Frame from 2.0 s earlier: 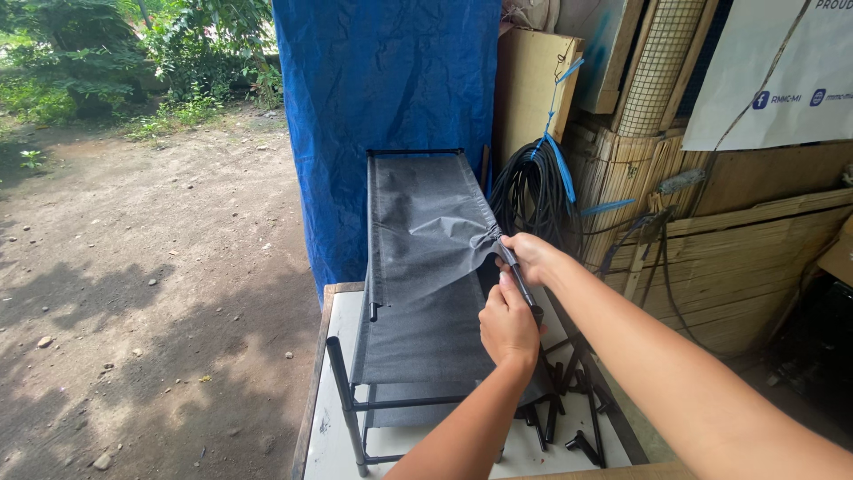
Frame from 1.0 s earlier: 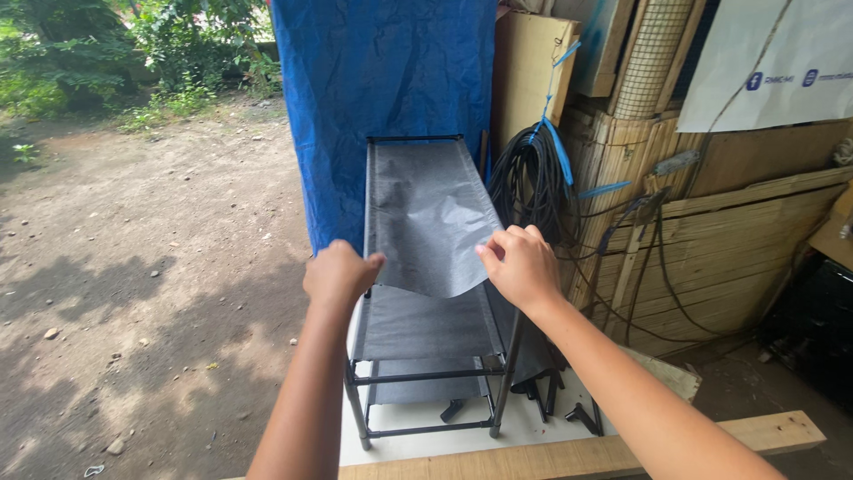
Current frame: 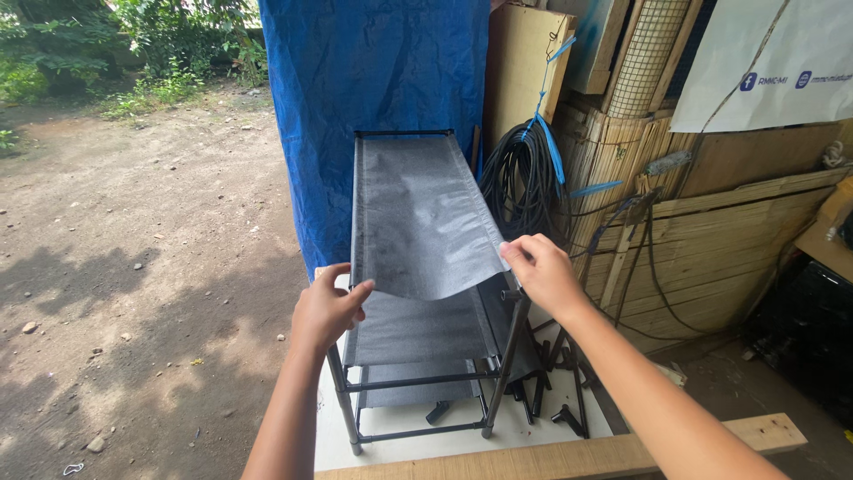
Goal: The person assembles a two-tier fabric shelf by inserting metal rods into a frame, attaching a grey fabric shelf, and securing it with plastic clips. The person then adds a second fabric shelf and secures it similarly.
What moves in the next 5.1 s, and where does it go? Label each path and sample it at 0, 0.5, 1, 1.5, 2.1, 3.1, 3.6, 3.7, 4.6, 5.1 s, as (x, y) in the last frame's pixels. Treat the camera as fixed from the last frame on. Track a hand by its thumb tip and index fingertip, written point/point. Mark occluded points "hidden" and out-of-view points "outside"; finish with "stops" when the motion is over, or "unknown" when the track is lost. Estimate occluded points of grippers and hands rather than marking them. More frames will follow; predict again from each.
grey fabric shelf panel with side rods: (420, 213) (418, 210) (428, 221) (428, 224) (414, 220) (393, 221) stops
black tubular rack frame with lower shelves: (418, 344) (418, 344) (418, 344) (418, 344) (418, 344) (419, 363) stops
black plastic corner connector: hidden hidden hidden hidden (555, 262) (357, 306) (357, 316) (359, 317) (350, 323) (364, 324)
left hand: (370, 285)/(349, 274) (356, 283)/(335, 261) (360, 286)/(337, 265) (359, 284)/(339, 263) (358, 292)/(342, 275) (297, 303)/(371, 302) (339, 283)/(383, 313) (346, 293)/(385, 319) (358, 315)/(364, 340) (376, 316)/(377, 349)
right hand: (501, 247)/(506, 252) (585, 340)/(586, 339) (555, 361)/(545, 340) (558, 366)/(549, 350) (560, 268)/(559, 256) (374, 295)/(374, 289) (361, 308)/(364, 305) (361, 309)/(364, 306) (406, 290)/(409, 304) (383, 285)/(382, 296)

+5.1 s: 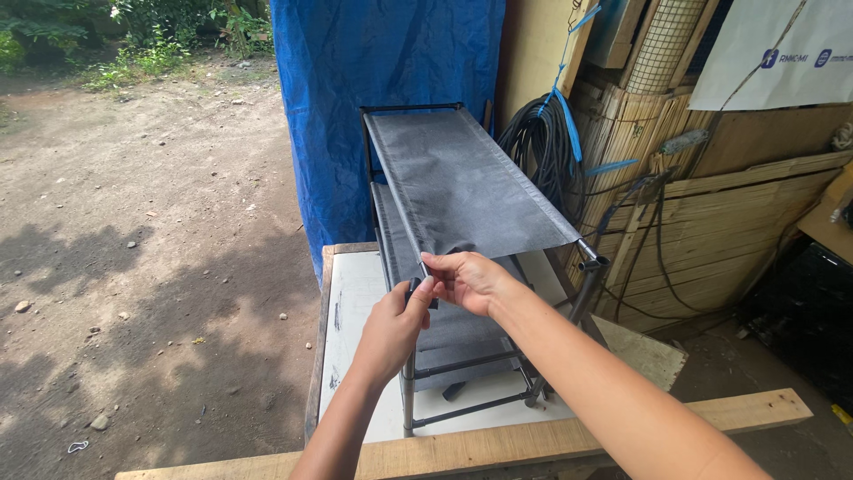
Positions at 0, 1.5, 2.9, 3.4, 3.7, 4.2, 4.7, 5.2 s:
grey fabric shelf panel with side rods: (453, 183) (458, 178) (441, 179) stops
black tubular rack frame with lower shelves: (460, 336) (463, 335) (463, 327) (467, 319) stops
left hand: (429, 280)/(426, 314) (444, 288)/(421, 304) (392, 245)/(398, 273) (397, 237)/(390, 252) (386, 225)/(389, 257) (390, 210)/(382, 223) (393, 213)/(381, 223) (396, 224)/(389, 232)
right hand: (426, 252)/(425, 263) (411, 251)/(402, 263) (430, 262)/(414, 281) (405, 287)/(396, 271) (406, 287)/(410, 271) (402, 288)/(408, 267) (409, 287)/(420, 277) (417, 282)/(410, 272)

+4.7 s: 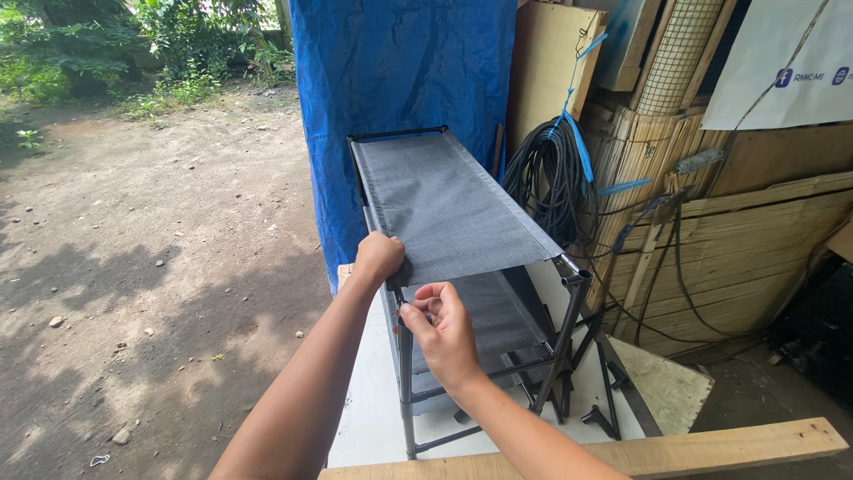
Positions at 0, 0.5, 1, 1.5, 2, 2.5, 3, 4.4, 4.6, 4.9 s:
left hand: (396, 235)/(385, 244) (399, 245)/(393, 253) (397, 241)/(393, 260) (381, 201)/(380, 228) (395, 291)/(403, 307) (398, 274)/(406, 290) (399, 264)/(410, 284) (397, 270)/(408, 292) (399, 268)/(412, 286) (383, 261)/(392, 284)
right hand: (405, 306)/(416, 296) (412, 301)/(406, 292) (414, 302)/(402, 310) (421, 304)/(405, 310) (420, 302)/(403, 305) (418, 304)/(403, 307) (421, 297)/(414, 295) (433, 286)/(411, 290) (429, 285)/(413, 291) (423, 293)/(406, 286)

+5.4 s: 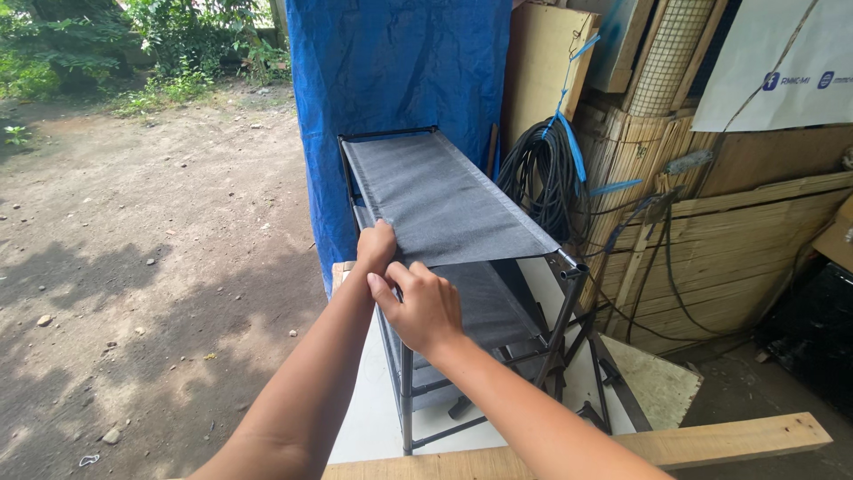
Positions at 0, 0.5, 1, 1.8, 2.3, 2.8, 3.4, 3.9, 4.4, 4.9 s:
black plastic corner connector: hidden hidden hidden (398, 303) (403, 308) (407, 293) (408, 286) (420, 287) (421, 296) (419, 301)
left hand: (380, 219)/(380, 237) (380, 215)/(381, 235) (378, 219)/(381, 236) (378, 224)/(378, 240) (373, 212)/(378, 230) (380, 212)/(377, 229) (375, 215)/(379, 228) (444, 299)/(417, 268) (451, 291)/(433, 299) (449, 292)/(440, 297)
right hand: (374, 277)/(390, 288) (392, 261)/(392, 263) (392, 257)/(396, 271) (396, 277)/(391, 291) (399, 282)/(397, 296) (428, 263)/(410, 291) (404, 262)/(405, 280) (542, 243)/(543, 247) (551, 262)/(544, 268) (548, 259)/(539, 265)

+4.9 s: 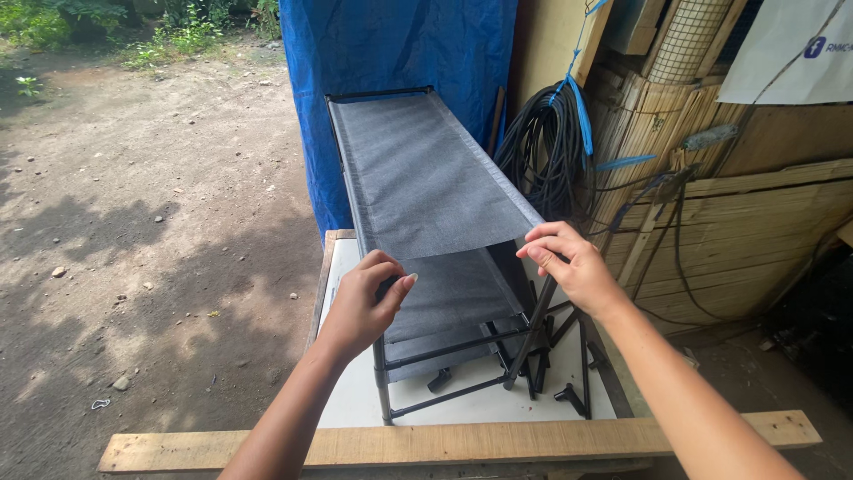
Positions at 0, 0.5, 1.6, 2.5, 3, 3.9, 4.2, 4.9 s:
black tubular rack frame with lower shelves: (445, 313) (451, 311) (454, 287) (454, 287) (454, 287) (454, 314) stops
black plastic corner connector: (385, 287) (388, 284) (390, 272) (396, 269) (395, 277) (404, 285) (403, 290) (398, 291)
left hand: (417, 279)/(409, 282) (416, 273)/(405, 282) (411, 262)/(403, 272) (414, 259)/(406, 270) (417, 268)/(409, 279) (378, 259)/(401, 271) stops
right hand: (530, 248)/(521, 253) (533, 247)/(522, 250) (555, 283)/(566, 286) (554, 291)/(557, 292) (576, 258)/(578, 255) (556, 242)/(553, 246) (553, 245)/(552, 250) (550, 245)/(549, 251)

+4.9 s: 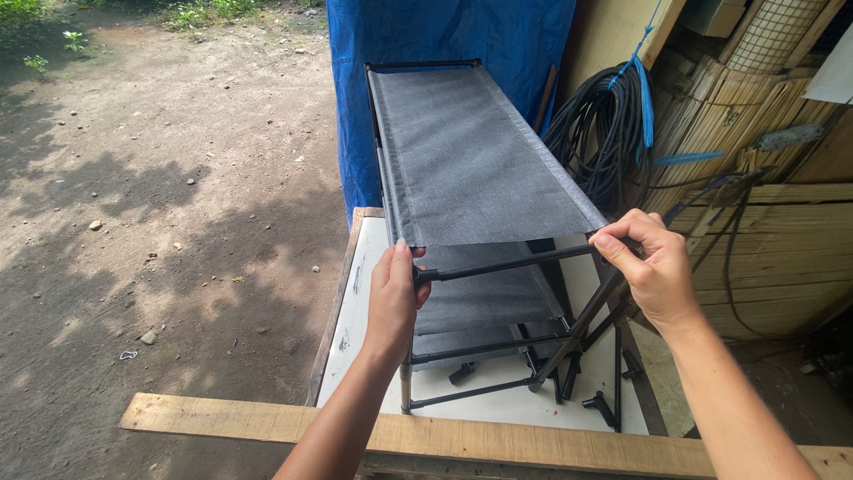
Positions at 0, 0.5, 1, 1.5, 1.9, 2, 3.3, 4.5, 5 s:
left hand: (402, 245)/(426, 255) (427, 245)/(440, 285) (413, 236)/(433, 287) (406, 237)/(431, 289) (543, 237)/(527, 227) (610, 274)/(577, 261) (575, 263)/(567, 270) (571, 259)/(576, 268) (592, 271)/(599, 266)
right hand: (596, 238)/(594, 244) (576, 248)/(580, 247) (503, 283)/(509, 278) (486, 280)/(493, 279) (620, 226)/(616, 224) (627, 227)/(619, 220) (603, 255)/(607, 275) (592, 264)/(601, 231) (606, 270)/(609, 248)

